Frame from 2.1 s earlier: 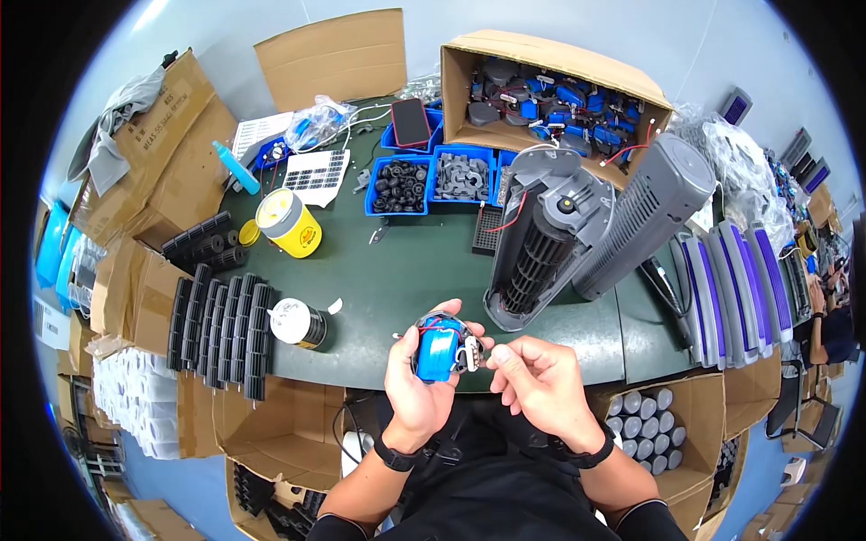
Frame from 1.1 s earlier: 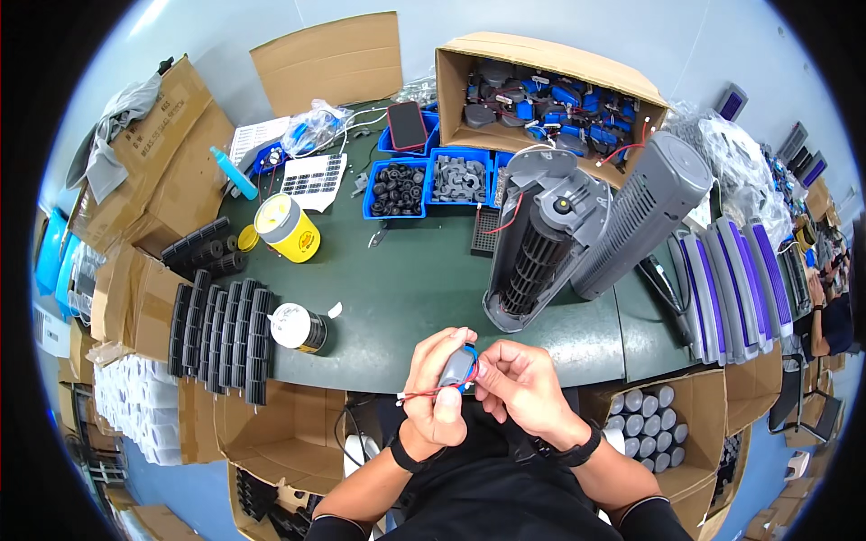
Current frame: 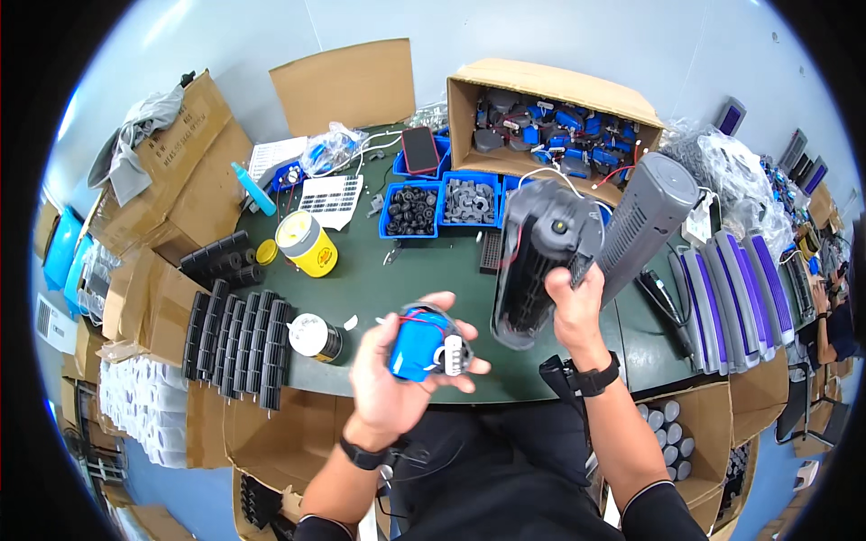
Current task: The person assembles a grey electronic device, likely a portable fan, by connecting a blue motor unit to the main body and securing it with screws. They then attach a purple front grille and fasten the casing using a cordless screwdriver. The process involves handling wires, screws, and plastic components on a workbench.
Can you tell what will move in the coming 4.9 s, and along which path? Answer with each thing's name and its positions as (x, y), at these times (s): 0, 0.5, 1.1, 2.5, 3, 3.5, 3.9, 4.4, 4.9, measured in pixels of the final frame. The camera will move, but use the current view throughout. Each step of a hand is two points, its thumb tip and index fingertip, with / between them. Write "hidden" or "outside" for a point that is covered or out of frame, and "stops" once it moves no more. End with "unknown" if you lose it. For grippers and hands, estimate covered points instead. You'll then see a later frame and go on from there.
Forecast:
blue motor unit with grey cap and red wires: (424, 344) (608, 203) (591, 240) (592, 255) hidden hidden hidden hidden hidden
grey tower fan body: (539, 264) (533, 292) (554, 306) (547, 319) (533, 312) (540, 309) (487, 358) (462, 376) (475, 374)
grey tower fan body: (641, 226) (641, 226) (641, 226) (641, 226) (641, 226) (641, 226) (641, 226) (610, 306) (533, 359)
left hand: (381, 308)/(447, 295) (594, 200)/(598, 173) (570, 268)/(618, 215) (607, 303)/(612, 220) (591, 238)/(564, 235) (600, 240)/(583, 184) (509, 314)/(436, 240) (485, 313)/(437, 275) (495, 304)/(451, 271)
right hand: (548, 276)/(547, 233) (559, 295)/(519, 257) (558, 295)/(518, 259) (486, 341)/(576, 272) (525, 371)/(496, 320) (520, 371)/(499, 309) (560, 344)/(581, 310) (580, 343)/(648, 269) (513, 360)/(563, 319)

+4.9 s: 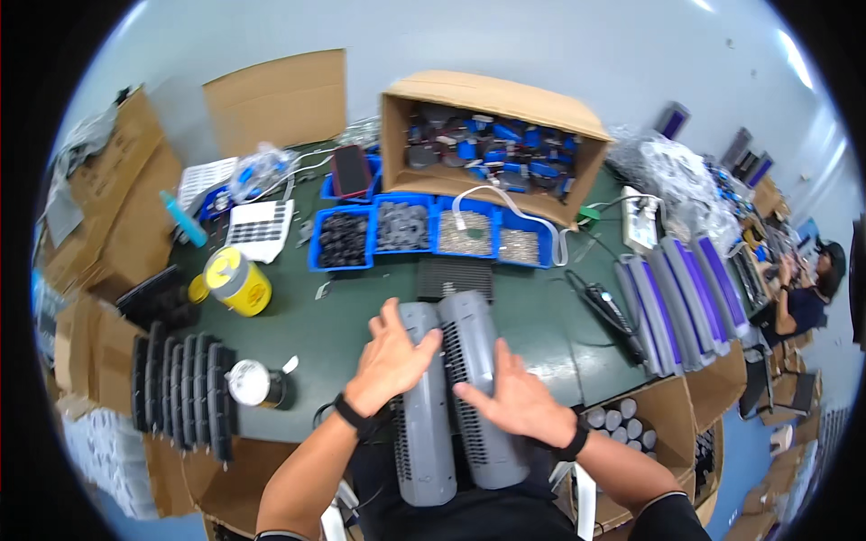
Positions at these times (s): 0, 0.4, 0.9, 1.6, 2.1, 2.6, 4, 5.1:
grey tower fan body: (422, 408) (426, 408) (428, 386) (430, 373) (432, 373) (428, 386) (429, 391) (441, 374)
grey tower fan body: (480, 388) (482, 366) stops
black electric screwdriver: (613, 321) (611, 307) (567, 213) (473, 206) (473, 211) (464, 211) (470, 194) (470, 222)
left hand: (434, 336)/(384, 303) (436, 341)/(392, 308) (448, 339)/(402, 307) (451, 342)/(408, 304) (451, 342)/(407, 307) (453, 339)/(412, 304) (463, 338)/(415, 304) (466, 409)/(415, 342)
right hand: (460, 392)/(506, 341) (611, 326)/(630, 300) (572, 206)/(558, 178) (463, 227)/(455, 210) (444, 239)/(446, 226) (459, 235)/(459, 216) (485, 195)/(475, 171) (436, 257)/(447, 235)

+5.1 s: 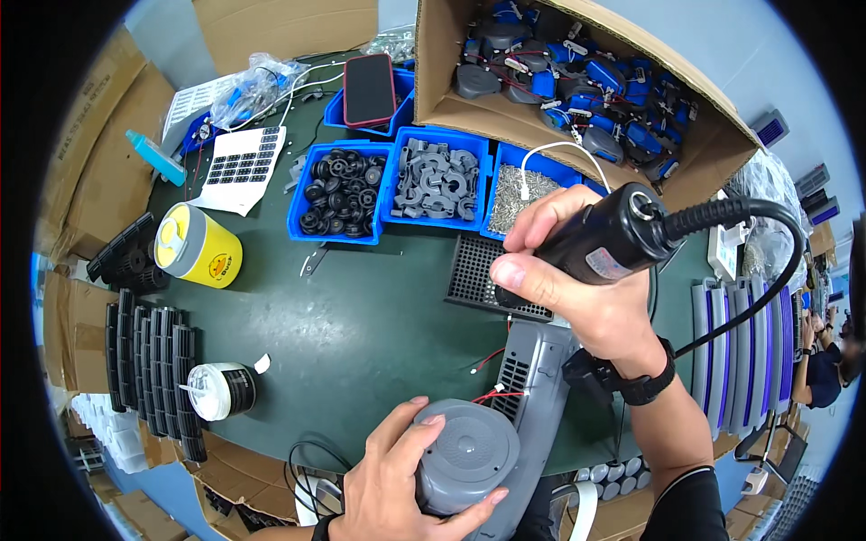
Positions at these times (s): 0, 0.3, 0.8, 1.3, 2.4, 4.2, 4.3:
grey tower fan body: (467, 456) (464, 459) (474, 463) (473, 471) (470, 470) (437, 461) (414, 460)
black electric screwdriver: (589, 243) (589, 238) (619, 294) (563, 312) (598, 221) (693, 334) (703, 299)
left hand: (489, 491)/(437, 416) (494, 491)/(421, 417) (504, 487)/(434, 427) (503, 488)/(433, 427) (500, 495)/(432, 423) (464, 501)/(377, 414) (444, 507)/(351, 410)
right hand: (498, 274)/(527, 237) (506, 268)/(527, 217) (719, 163)/(629, 186) (623, 178)/(522, 249) (572, 177)/(555, 190) (815, 197)/(736, 191) (819, 183)/(750, 169)

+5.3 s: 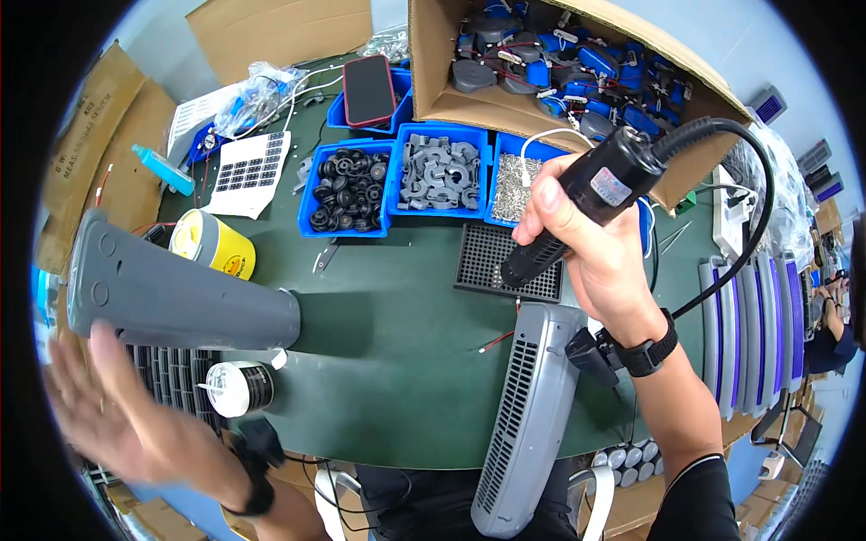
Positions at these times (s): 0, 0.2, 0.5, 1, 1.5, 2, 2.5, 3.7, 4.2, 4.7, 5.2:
grey tower fan body: (530, 417) (530, 417) (531, 423) (515, 429) (513, 429) (515, 430) (514, 428) (512, 427) (510, 427) (495, 455) (465, 461)
black electric screwdriver: (585, 203) (574, 209) (608, 219) (724, 314) (711, 325) (723, 344) (720, 353) (691, 318) (717, 289) (590, 219) (570, 222)
left hand: (109, 339)/(61, 338) (482, 419)/(428, 335) (574, 379)/(527, 287) (562, 379)/(529, 297) (557, 376)/(524, 297) (545, 352)/(541, 342) (545, 358)/(538, 349) (565, 366)/(528, 300) (560, 377)/(523, 303) (531, 477)/(473, 388) (507, 485)/(441, 400)
right hand: (530, 187)/(530, 184) (497, 217)/(518, 209) (545, 229)/(547, 195) (704, 352)/(662, 257) (696, 380)/(660, 275) (761, 405)/(681, 280) (752, 428)/(677, 290) (604, 397)/(621, 276) (679, 355)/(636, 233) (548, 201)/(541, 191) (484, 244)/(505, 220)

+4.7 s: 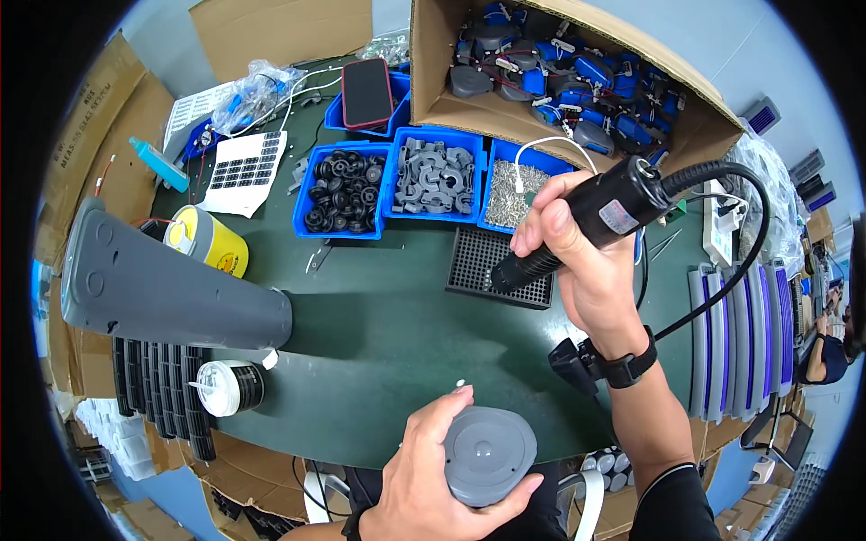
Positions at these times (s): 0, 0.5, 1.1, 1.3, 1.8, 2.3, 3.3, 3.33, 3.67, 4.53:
grey tower fan body: (487, 457) (457, 463) (462, 463) (460, 468) (460, 473) (444, 397) (451, 394) (451, 395) (452, 413) (447, 430)
black electric screwdriver: (585, 223) (565, 226) (600, 297) (554, 303) (522, 297) (585, 193) (567, 199) (566, 201) (559, 207) (591, 262)
left hand: (523, 478)/(467, 389) (499, 487)/(434, 401) (499, 485)/(427, 420) (502, 484)/(427, 420) (504, 482)/(435, 419) (489, 416)/(420, 337) (492, 414)/(425, 337) (492, 415)/(425, 337) (496, 439)/(428, 356) (495, 453)/(421, 374)
right hand: (545, 205)/(537, 195) (480, 245)/(501, 222) (677, 182)/(598, 209) (670, 185)/(521, 249) (696, 309)/(449, 325) (580, 135)/(549, 163) (493, 197)/(510, 196) (489, 203)/(509, 199) (480, 224)/(499, 205) (638, 149)/(562, 191)

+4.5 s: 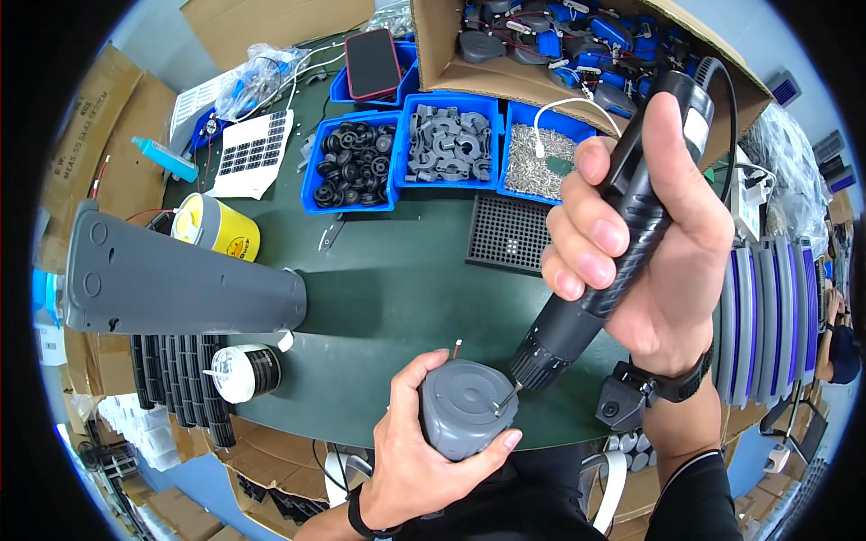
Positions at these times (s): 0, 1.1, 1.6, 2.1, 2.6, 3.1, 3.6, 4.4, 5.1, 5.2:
grey tower fan body: (467, 413) (454, 425) (445, 453) (445, 453) (452, 460) (485, 415) (537, 357) (518, 363) stops
black electric screwdriver: (622, 230) (682, 170) (671, 184) (737, 233) (698, 287) (695, 318) stops
purple front grille with grey frame: hidden hidden hidden hidden (809, 316) (809, 316) (806, 311) (710, 308) (646, 229) (655, 235)
left hand: (516, 437)/(440, 353) (494, 452)/(434, 373) (500, 367)/(498, 310) (496, 317)/(505, 273) (483, 445)/(456, 380) (279, 434)/(280, 320) (456, 416)/(412, 325) (657, 490)/(585, 350) (431, 305)/(432, 309) (456, 300)/(457, 301)
right hand: (668, 106)/(588, 149) (737, 105)/(665, 107) (698, 125)/(646, 132) (800, 196)/(747, 172) (690, 306)/(713, 272) (768, 342)/(792, 325) (780, 344)/(810, 319) (537, 483)/(544, 427) (584, 363)/(543, 313) (598, 386)/(546, 320)

